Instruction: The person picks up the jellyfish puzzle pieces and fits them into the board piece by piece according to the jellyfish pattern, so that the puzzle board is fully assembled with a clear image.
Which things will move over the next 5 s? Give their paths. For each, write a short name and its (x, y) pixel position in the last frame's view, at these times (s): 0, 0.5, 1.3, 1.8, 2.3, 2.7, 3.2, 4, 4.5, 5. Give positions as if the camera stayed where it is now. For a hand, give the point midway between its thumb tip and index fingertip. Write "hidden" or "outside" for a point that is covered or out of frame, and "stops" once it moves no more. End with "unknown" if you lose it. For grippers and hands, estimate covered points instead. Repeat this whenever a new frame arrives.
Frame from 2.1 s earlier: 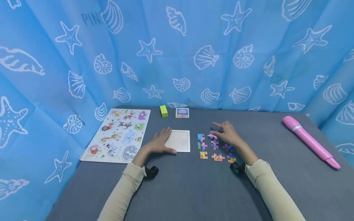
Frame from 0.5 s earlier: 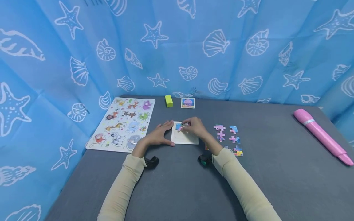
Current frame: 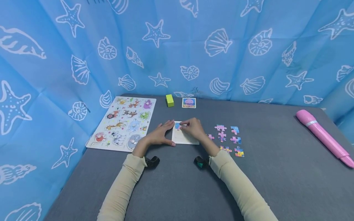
pink jellyfish crown puzzle piece: (221, 128) (221, 128) (221, 128) (221, 127) (196, 121) (186, 125) stops
right hand: (183, 125) (207, 116) (229, 127) (228, 127) (203, 121) (192, 125) (189, 125) (188, 126) (188, 125) (215, 118)

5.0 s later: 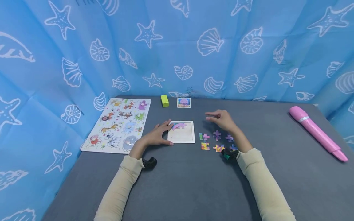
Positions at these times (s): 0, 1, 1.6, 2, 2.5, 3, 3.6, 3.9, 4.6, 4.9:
blue and pink corner puzzle piece: (229, 128) (230, 128) (201, 119) (189, 125) stops
green and pink puzzle piece: (204, 136) (204, 136) (204, 136) (204, 136) (204, 136) (204, 136) (205, 137) (204, 136) (180, 129) (175, 129)
right hand: (209, 117) (236, 128) (206, 119) (193, 125) (190, 126) (200, 125) (210, 136) (209, 137) (186, 131) (180, 132)

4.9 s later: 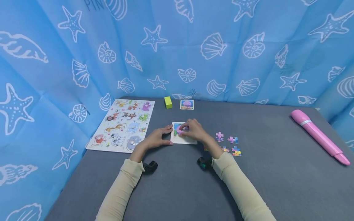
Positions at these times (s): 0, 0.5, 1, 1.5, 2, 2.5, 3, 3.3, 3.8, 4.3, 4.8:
pink jellyfish face puzzle piece: (219, 136) (219, 136) (219, 136) (219, 136) (219, 136) (220, 136) (219, 135) (206, 130) (187, 130) (184, 130) (183, 131)
right hand: (183, 133) (182, 132) (183, 131) (197, 122) (224, 128) (225, 136) (222, 135) (211, 130) (191, 129) (187, 131) (187, 132)

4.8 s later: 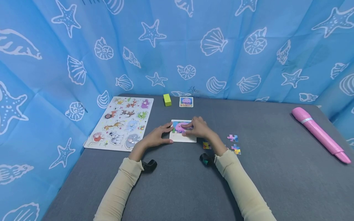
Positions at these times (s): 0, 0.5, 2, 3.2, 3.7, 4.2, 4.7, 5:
pink and blue edge puzzle piece: (233, 138) hidden (233, 137) (191, 128) stops
right hand: (186, 130) (205, 123) (241, 139) (198, 130) (194, 128) stops

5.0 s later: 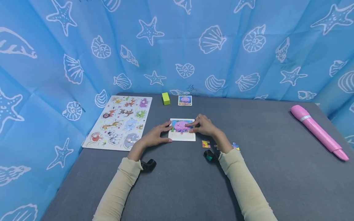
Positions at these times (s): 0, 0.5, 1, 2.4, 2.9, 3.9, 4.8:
yellow and orange corner puzzle piece: (206, 144) (206, 144) (206, 144) (207, 145) (205, 145) (176, 136) (174, 134)
right hand: (192, 128) (192, 129) (203, 128) (212, 145) (209, 145) (181, 136) (179, 134)

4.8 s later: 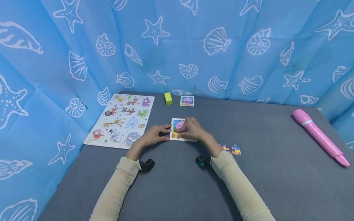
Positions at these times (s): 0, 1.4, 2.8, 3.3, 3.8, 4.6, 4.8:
orange and pink edge puzzle piece: (225, 148) (223, 148) (184, 134) stops
right hand: (180, 134) (228, 146) (193, 135) (189, 134) (186, 135) (229, 135) (238, 141)

